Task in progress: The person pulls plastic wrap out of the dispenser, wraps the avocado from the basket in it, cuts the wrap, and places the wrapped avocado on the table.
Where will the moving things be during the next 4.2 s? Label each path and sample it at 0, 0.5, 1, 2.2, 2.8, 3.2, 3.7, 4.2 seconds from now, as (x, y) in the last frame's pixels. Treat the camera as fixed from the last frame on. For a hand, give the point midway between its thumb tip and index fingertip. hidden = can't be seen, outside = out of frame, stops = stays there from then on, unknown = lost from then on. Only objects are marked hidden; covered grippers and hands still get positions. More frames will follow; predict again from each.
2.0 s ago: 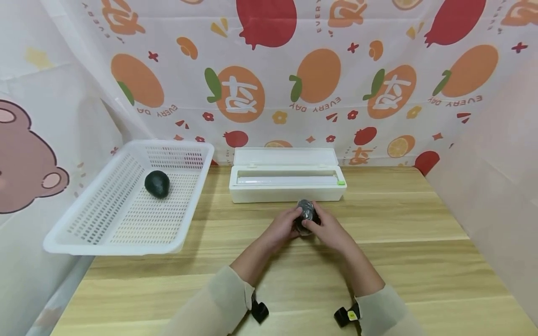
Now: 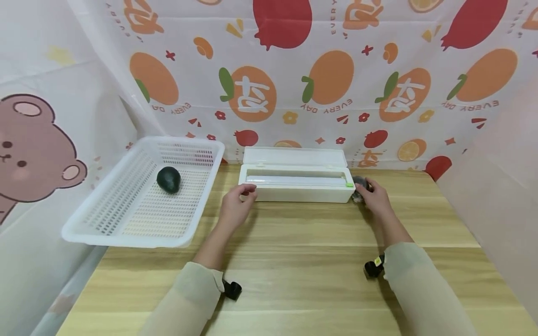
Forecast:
plastic-wrapped dark avocado: (360, 189) (354, 177) (354, 177) hidden hidden hidden hidden hidden
left hand: (242, 191) (243, 193) (241, 175) (240, 181) (238, 178) (237, 172) (238, 163) (236, 160)
right hand: (349, 180) (344, 167) (346, 164) (324, 186) (324, 182) (324, 176) (323, 168) (326, 164)

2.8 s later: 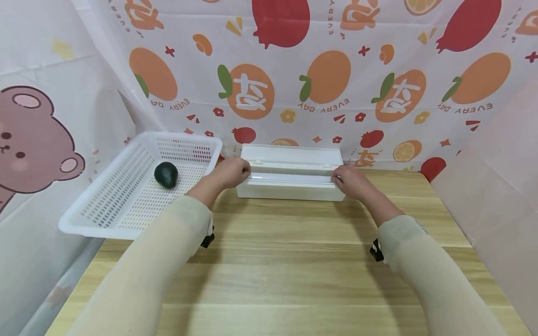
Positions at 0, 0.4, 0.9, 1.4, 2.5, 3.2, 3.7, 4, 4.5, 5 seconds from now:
clear plastic wrap sheet: (292, 176) (291, 176) (291, 173) (292, 172) (293, 172) (294, 169) (294, 165) (294, 164) (294, 161) (294, 158)
left hand: (235, 175) (234, 169) (235, 160) (234, 157) (232, 162) (232, 152) (232, 145) (231, 141) (231, 134) (232, 126)
right hand: (320, 180) (320, 174) (319, 167) (322, 162) (325, 167) (328, 162) (329, 154) (329, 150) (331, 142) (332, 136)

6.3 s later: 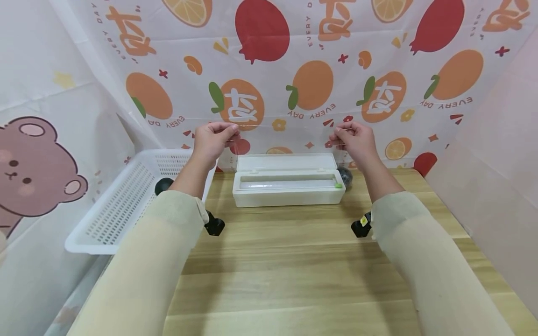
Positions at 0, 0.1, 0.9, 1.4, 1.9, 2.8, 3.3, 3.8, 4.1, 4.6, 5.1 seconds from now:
clear plastic wrap sheet: (287, 156) (287, 155) (286, 150) (287, 147) (287, 143) (287, 136) (286, 133) (287, 129) (287, 127) (286, 122) (285, 119)
left hand: (222, 125) (222, 125) (221, 114) (220, 108) (218, 98) (215, 86) (212, 79) (209, 72) (208, 69) (206, 59) (203, 54)
right hand: (321, 128) (321, 127) (321, 115) (324, 110) (325, 101) (328, 88) (329, 82) (333, 75) (335, 71) (334, 64) (337, 57)

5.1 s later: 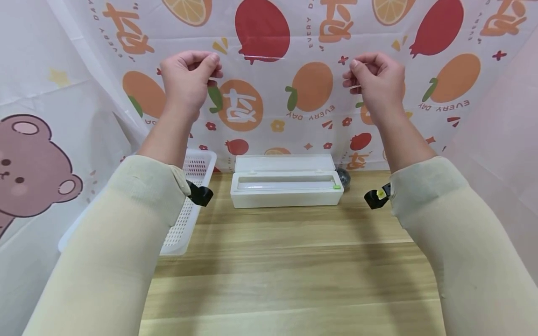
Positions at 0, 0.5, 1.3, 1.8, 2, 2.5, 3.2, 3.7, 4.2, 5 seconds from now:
dark green avocado: hidden hidden (179, 181) (179, 181) (179, 181) (179, 181) (179, 181) (179, 181) (172, 183) (166, 191)
clear plastic wrap sheet: (285, 120) (285, 118) (285, 172) (284, 230) (284, 236) stops
left hand: (203, 54) (200, 49) (206, 148) (229, 256) (229, 276) (228, 295) (224, 282) (178, 200) (161, 182) (146, 197)
right hand: (339, 59) (341, 53) (339, 162) (317, 269) (313, 278) (309, 289) (309, 295) (311, 300) stops

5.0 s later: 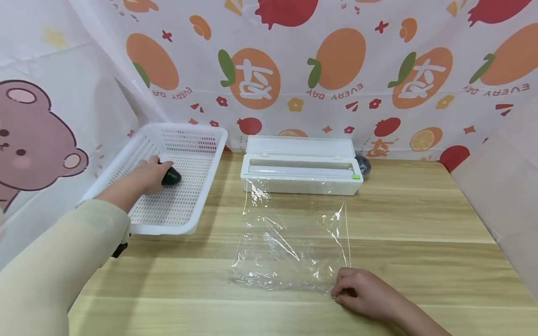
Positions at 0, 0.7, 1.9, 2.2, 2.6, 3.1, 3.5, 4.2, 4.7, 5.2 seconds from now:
dark green avocado: (169, 175) (173, 168) (287, 237) (295, 248) (295, 255) (293, 254) (294, 253) stops
clear plastic wrap sheet: (293, 238) (293, 238) (293, 238) (293, 238) (293, 238) (293, 238) (293, 238) (297, 237) (297, 232) (296, 225)
left hand: (152, 177) (161, 170) (272, 235) (280, 247) (280, 253) (279, 252) (280, 251) (283, 247) stops
right hand: (321, 301) (320, 298) (321, 295) (321, 295) (321, 295) (319, 294) (300, 288) (285, 287) (290, 272) (290, 255)

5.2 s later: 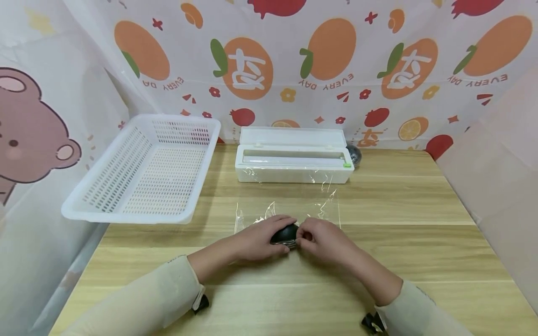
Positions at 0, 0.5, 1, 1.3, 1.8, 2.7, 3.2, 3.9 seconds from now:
dark green avocado: (286, 233) (287, 229) (285, 230) (285, 228) (287, 226) (287, 221) (286, 222) (287, 215)
clear plastic wrap sheet: (290, 211) (289, 207) (288, 206) (289, 204) (288, 202) (288, 199) (285, 198) (289, 194)
left hand: (279, 235) (276, 225) (273, 227) (273, 223) (275, 222) (273, 218) (271, 221) (272, 214)
right hand: (284, 243) (278, 230) (277, 226) (274, 224) (273, 222) (276, 209) (273, 214) (274, 205)

